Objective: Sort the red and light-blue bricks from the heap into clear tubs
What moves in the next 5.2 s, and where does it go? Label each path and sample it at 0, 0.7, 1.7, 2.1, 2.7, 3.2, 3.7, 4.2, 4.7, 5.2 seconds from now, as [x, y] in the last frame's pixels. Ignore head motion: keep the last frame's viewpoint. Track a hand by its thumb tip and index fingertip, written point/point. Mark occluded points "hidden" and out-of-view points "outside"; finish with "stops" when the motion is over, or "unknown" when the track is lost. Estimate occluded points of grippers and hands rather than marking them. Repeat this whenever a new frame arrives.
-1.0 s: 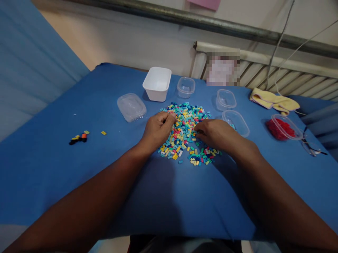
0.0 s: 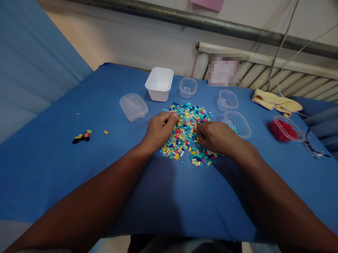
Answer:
heap of small multicoloured bricks: [187, 132] [187, 132] [187, 132] [187, 132] [187, 132] [187, 132] [187, 132] [187, 132] [184, 127] [185, 126]
left hand: [177, 115]/[176, 126] [177, 115]/[177, 126] [177, 115]/[177, 126] [177, 115]/[178, 126] [177, 115]/[177, 127] [177, 115]/[177, 126] [177, 116]/[177, 124] [177, 115]/[178, 123] [197, 148]/[197, 131] [196, 138]/[199, 126]
right hand: [201, 138]/[202, 138] [240, 115]/[239, 115] [210, 125]/[205, 126] [200, 132]/[196, 136] [200, 136]/[199, 138] [239, 114]/[242, 114] [247, 102]/[247, 100] [219, 146]/[219, 148] [221, 149]/[219, 153] [201, 165]/[195, 142]

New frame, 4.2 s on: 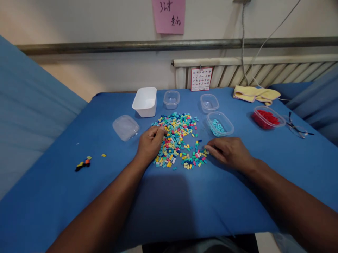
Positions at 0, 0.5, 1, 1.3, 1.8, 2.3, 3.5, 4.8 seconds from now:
left hand: [164, 128]/[167, 134] [186, 154]/[185, 138] [186, 144]/[187, 132] [190, 140]/[190, 128] [196, 137]/[195, 126] [210, 174]/[208, 153] [183, 140]/[185, 137] [193, 153]/[189, 134]
right hand: [206, 148]/[208, 149] [207, 150]/[209, 154] [192, 169]/[184, 148] [201, 174]/[189, 167] [202, 158]/[195, 145] [205, 150]/[201, 138] [210, 154]/[205, 154] [209, 152]/[204, 152]

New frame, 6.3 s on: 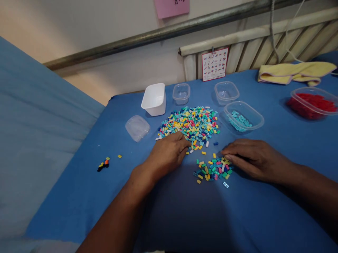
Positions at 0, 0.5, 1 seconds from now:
left hand: [187, 148]/[189, 150] [190, 149]/[188, 152] [228, 159]/[220, 157]

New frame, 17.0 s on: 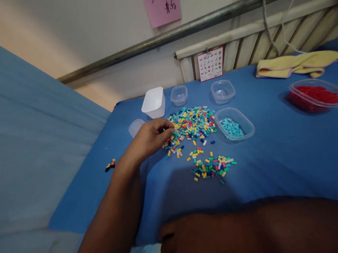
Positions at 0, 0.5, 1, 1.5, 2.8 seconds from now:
left hand: [175, 131]/[175, 132] [171, 150]/[176, 150] [176, 152]/[178, 152] [219, 140]/[217, 142] [164, 149]/[169, 150]

